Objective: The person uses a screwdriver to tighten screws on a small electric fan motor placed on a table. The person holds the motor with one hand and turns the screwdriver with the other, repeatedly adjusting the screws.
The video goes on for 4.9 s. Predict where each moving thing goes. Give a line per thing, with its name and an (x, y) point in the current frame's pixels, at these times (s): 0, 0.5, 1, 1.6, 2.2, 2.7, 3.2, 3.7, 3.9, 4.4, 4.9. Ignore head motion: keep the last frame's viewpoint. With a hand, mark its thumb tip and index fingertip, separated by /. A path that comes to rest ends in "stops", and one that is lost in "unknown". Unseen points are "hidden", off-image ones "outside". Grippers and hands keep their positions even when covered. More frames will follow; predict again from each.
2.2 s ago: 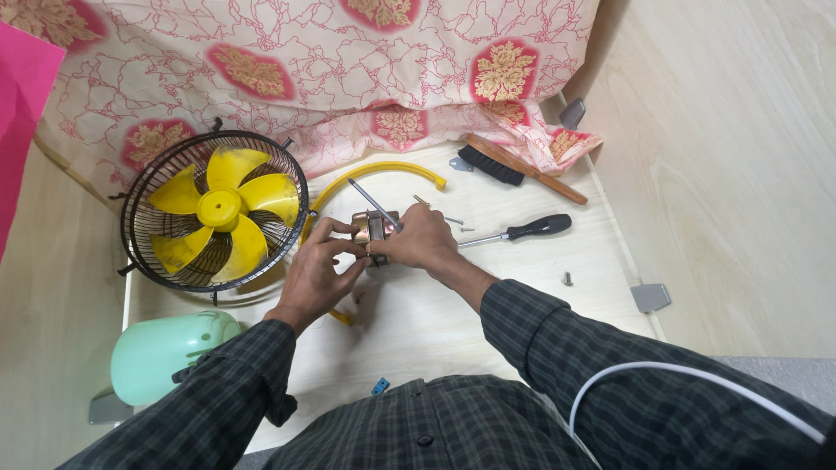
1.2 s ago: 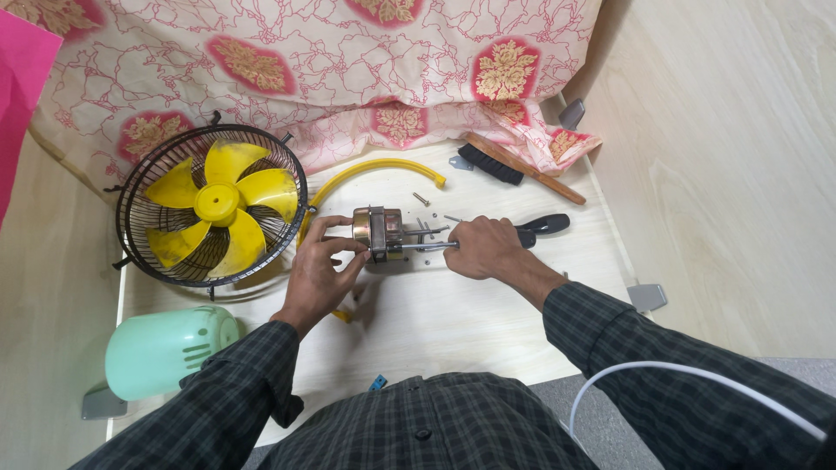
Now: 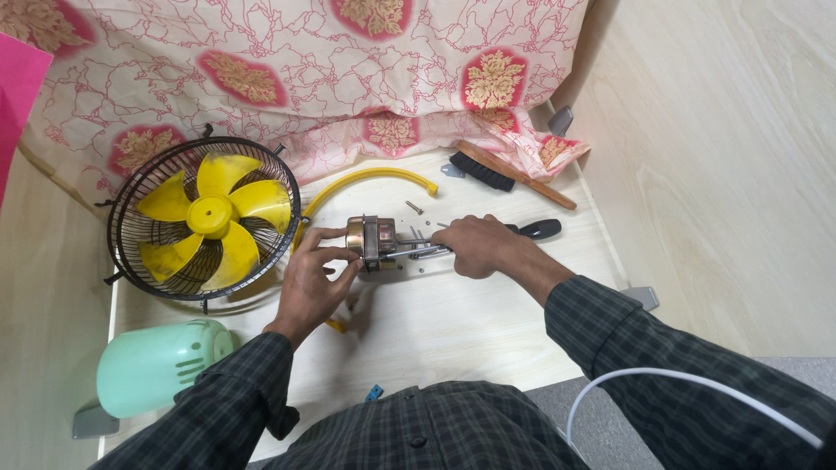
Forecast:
black-handled screwdriver: (451, 247) (454, 245) (452, 248) (399, 243) (393, 246) (400, 241) (420, 231) (456, 252) (456, 251) (452, 244) (462, 246)
right hand: (467, 257)/(438, 249) (466, 252)/(451, 244) (438, 259)/(441, 255) (376, 257)/(391, 264) (374, 261)/(390, 257) (379, 260)/(392, 261) (394, 249)/(401, 249) (435, 261)/(450, 260) (434, 259)/(446, 260) (427, 250)/(445, 265) (436, 259)/(456, 258)

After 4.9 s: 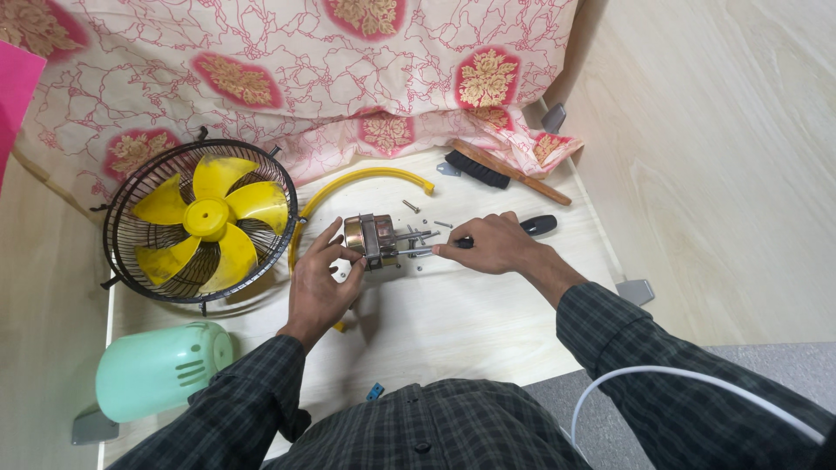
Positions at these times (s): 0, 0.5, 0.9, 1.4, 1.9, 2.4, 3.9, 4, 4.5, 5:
right hand: (435, 256)/(455, 255) (429, 255)/(443, 256) (428, 255)/(442, 255) (428, 259)/(443, 267) (438, 255)/(457, 266) (454, 248)/(442, 234) (467, 258)/(439, 244) (468, 256)/(442, 233) (464, 243)/(453, 227) (469, 253)/(463, 241)

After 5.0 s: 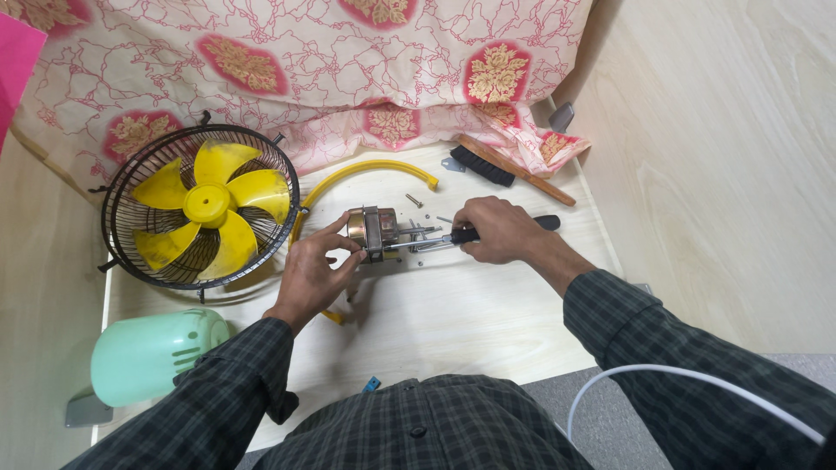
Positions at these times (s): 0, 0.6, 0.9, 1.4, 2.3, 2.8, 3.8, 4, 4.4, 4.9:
black-handled screwdriver: (461, 236) (412, 231) (399, 234) (399, 232) (399, 231) (399, 230) (430, 225) (429, 220) (410, 221) (419, 229)
left hand: (360, 258)/(357, 255) (360, 258)/(360, 256) (360, 256)/(360, 252) (356, 244)/(357, 249) (354, 234)/(352, 241) (356, 255)/(354, 247) (342, 259)/(336, 229) (351, 264)/(339, 215) (357, 248)/(358, 233) (341, 226)/(331, 212)
right hand: (471, 247)/(465, 236) (384, 245)/(403, 254) (374, 245)/(389, 254) (374, 247)/(393, 257) (377, 246)/(393, 254) (376, 244)/(390, 250) (401, 233)/(406, 240) (400, 223)/(410, 235) (383, 225)/(395, 236) (399, 244)/(399, 235)

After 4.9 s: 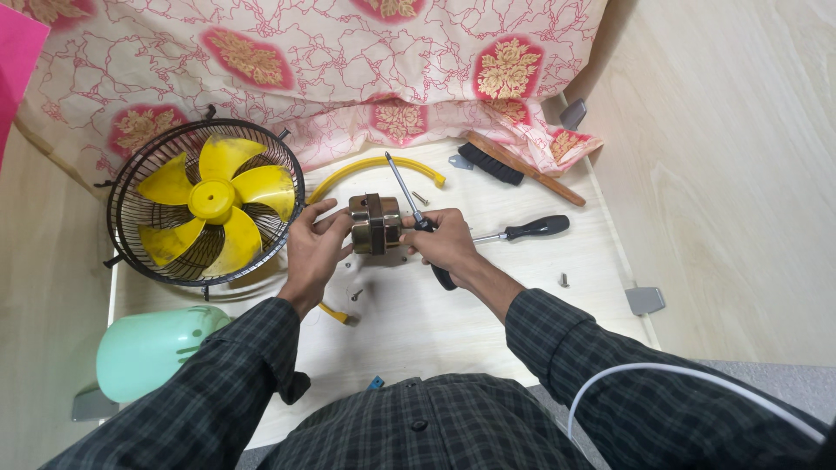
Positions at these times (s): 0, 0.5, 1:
left hand: (345, 220)/(336, 205) (350, 238)/(342, 207) (350, 221)/(341, 213)
right hand: (403, 238)/(404, 229) (396, 215)/(399, 221) (402, 215)/(402, 218)

